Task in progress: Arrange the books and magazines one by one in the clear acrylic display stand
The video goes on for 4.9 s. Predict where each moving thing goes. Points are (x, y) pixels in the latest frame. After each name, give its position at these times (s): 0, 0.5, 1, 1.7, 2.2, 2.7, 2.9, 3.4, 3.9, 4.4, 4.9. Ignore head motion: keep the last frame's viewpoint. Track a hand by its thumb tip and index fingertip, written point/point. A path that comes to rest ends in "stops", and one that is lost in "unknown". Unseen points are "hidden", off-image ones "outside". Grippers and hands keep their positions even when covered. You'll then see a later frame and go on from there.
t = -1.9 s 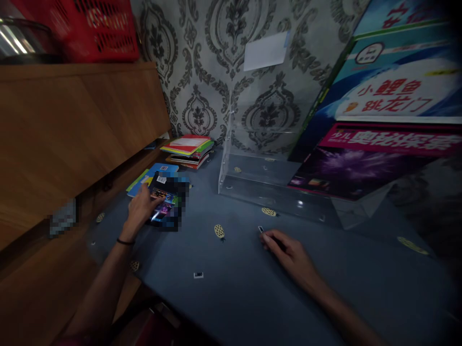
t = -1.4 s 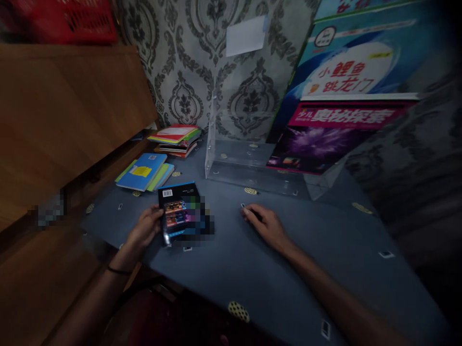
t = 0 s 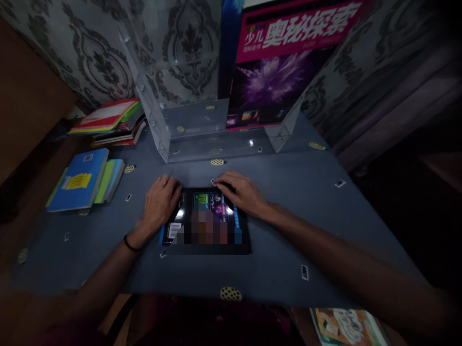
left hand: (179, 186)/(179, 186) (174, 190)/(176, 190) (173, 196)/(175, 194) (173, 195)/(175, 195) (211, 205)/(225, 204) (182, 206)/(196, 205) (167, 209)/(177, 208) (175, 209)/(185, 207) (224, 200)/(234, 201) (228, 206)/(246, 201) (228, 225)/(251, 224)
right hand: (217, 184)/(212, 186) (204, 206)/(197, 205) (174, 240)/(169, 216) (223, 210)/(213, 203) (236, 190)/(225, 189) (236, 190)/(225, 191) (236, 191)/(225, 190) (242, 179)/(234, 179) (247, 174)/(237, 177) (246, 176)/(235, 180) (245, 176)/(236, 181)

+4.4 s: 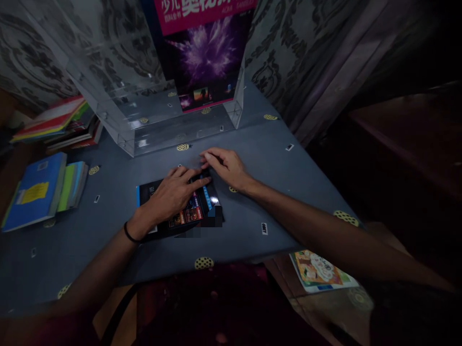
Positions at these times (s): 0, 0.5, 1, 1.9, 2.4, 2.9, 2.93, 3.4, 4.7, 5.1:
left hand: (194, 185)/(211, 178) (197, 203)/(217, 198) (195, 221)/(224, 217) (139, 262)/(153, 242) (135, 219)/(146, 215) (126, 197)/(136, 189) (125, 196)/(135, 187) (125, 193)/(133, 184) (145, 184)/(139, 191) (138, 193)/(139, 192)
right hand: (204, 154)/(198, 160) (202, 154)/(198, 161) (202, 155)/(197, 161) (200, 160)/(197, 161) (202, 163)/(196, 161) (184, 180)/(177, 181) (178, 186)/(171, 186) (139, 207)/(132, 203) (150, 241)/(141, 239) (154, 242)/(147, 232)

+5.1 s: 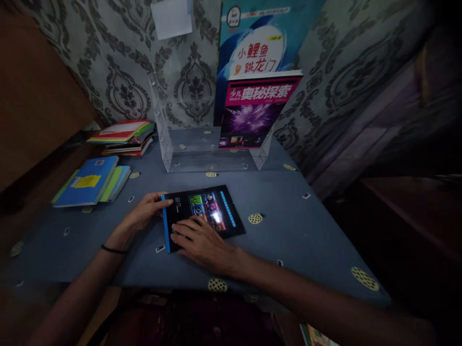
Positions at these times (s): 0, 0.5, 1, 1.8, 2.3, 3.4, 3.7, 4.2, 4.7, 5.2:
blue Earth encyclopedia book with black back cover: (202, 215) (194, 198) (196, 209) stops
left hand: (177, 201)/(173, 200) (178, 226)/(193, 213) (189, 198)/(196, 192) (167, 182)/(171, 171) (173, 183)/(177, 179) (211, 200)/(218, 196) (217, 213)/(221, 206) (215, 257)/(229, 242) (196, 231)/(205, 209) (178, 210)/(180, 195)
right hand: (175, 250)/(170, 238) (223, 178)/(207, 189) (212, 189)/(211, 185) (171, 195)/(170, 195) (188, 191)/(181, 187) (217, 182)/(210, 180) (218, 183)/(210, 180) (218, 183)/(209, 179) (215, 186)/(208, 181) (185, 222)/(180, 208)

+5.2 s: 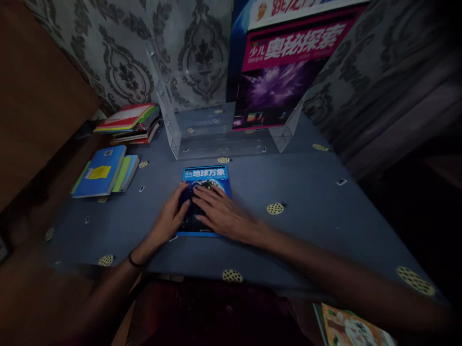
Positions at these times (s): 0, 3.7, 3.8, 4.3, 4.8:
blue Earth encyclopedia book with black back cover: (206, 198) (231, 196) (232, 196) (223, 201) (201, 202)
left hand: (188, 201)/(189, 185) (200, 164)/(214, 175) (201, 164)/(216, 174) (205, 164)/(212, 173) (199, 172)/(199, 167)
right hand: (196, 213)/(190, 198) (262, 153)/(262, 167) (261, 153)/(262, 168) (257, 154)/(254, 169) (234, 176)/(237, 180)

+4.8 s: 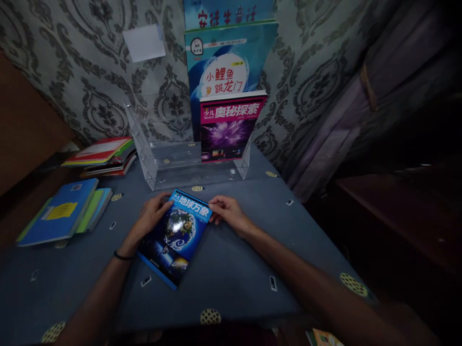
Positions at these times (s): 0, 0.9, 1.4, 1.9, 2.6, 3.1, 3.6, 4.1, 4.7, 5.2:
left hand: (174, 202)/(174, 197) (189, 217)/(207, 210) (193, 217)/(214, 212) (194, 218)/(211, 215) (156, 275)/(184, 271) (153, 303)/(175, 287) (170, 295)/(174, 276) (169, 286)/(175, 276) (151, 254)/(153, 236) (155, 240)/(156, 238)
right hand: (204, 205)/(208, 207) (212, 207)/(212, 211) (216, 198)/(212, 200) (213, 198)/(207, 200) (209, 201)/(207, 204) (207, 202)/(206, 204) (208, 202)/(206, 204) (208, 201)/(205, 204) (208, 203)/(206, 206) (187, 244)/(183, 245)

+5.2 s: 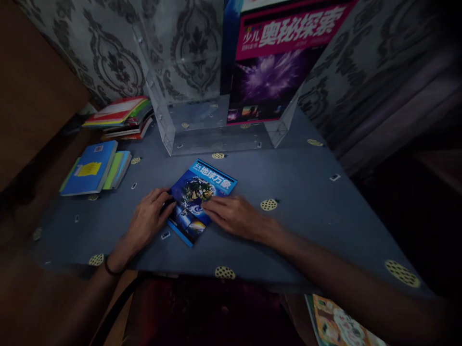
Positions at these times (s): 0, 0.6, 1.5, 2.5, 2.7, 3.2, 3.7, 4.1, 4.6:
blue Earth encyclopedia book with black back cover: (196, 198) (195, 202) (211, 187) (220, 161) (220, 161) (248, 117) (292, 42) (299, 33) (273, 64)
left hand: (174, 204)/(175, 202) (190, 177)/(190, 165) (193, 146)/(194, 147) (194, 155)/(198, 160) (201, 167)/(200, 167) (219, 127)/(212, 135) (243, 63)/(238, 74) (246, 58)/(240, 74) (237, 80)/(235, 80)
right hand: (206, 210)/(201, 211) (212, 197)/(206, 197) (235, 163)/(248, 175) (253, 159)/(247, 159) (250, 160)/(247, 162) (279, 121)/(277, 122) (338, 34)/(329, 42) (340, 34)/(332, 47) (308, 71)/(303, 64)

